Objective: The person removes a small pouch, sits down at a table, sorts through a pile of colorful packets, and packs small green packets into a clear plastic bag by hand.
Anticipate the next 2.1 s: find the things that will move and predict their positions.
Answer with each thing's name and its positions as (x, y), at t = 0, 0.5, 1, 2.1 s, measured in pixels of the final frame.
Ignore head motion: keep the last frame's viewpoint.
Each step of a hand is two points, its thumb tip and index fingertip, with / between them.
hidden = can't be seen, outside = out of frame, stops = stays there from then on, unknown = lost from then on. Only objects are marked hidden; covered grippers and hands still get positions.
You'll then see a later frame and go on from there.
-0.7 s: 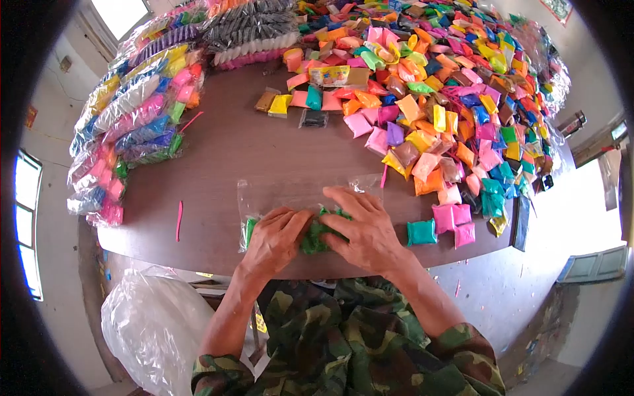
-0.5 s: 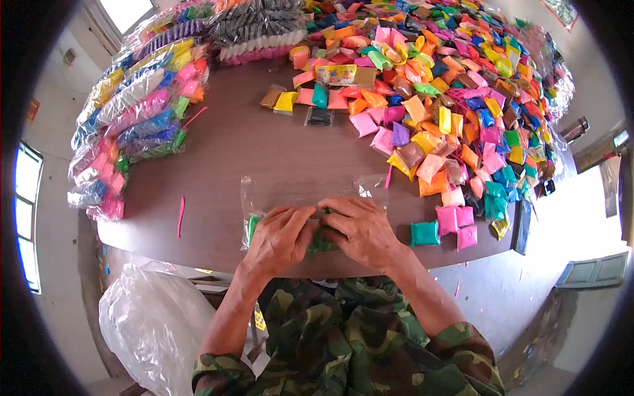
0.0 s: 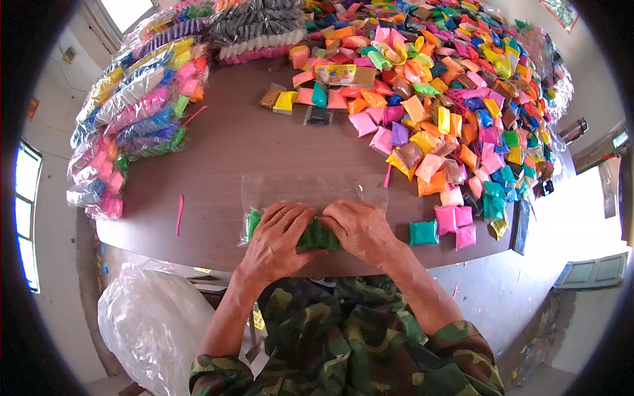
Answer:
left hand: (317, 251)/(311, 211) (273, 228)/(264, 204) (283, 223)/(284, 210) (278, 208)/(280, 214)
right hand: (326, 222)/(332, 216) (325, 217)/(331, 215) (320, 227)/(316, 213) (318, 212)/(324, 212)

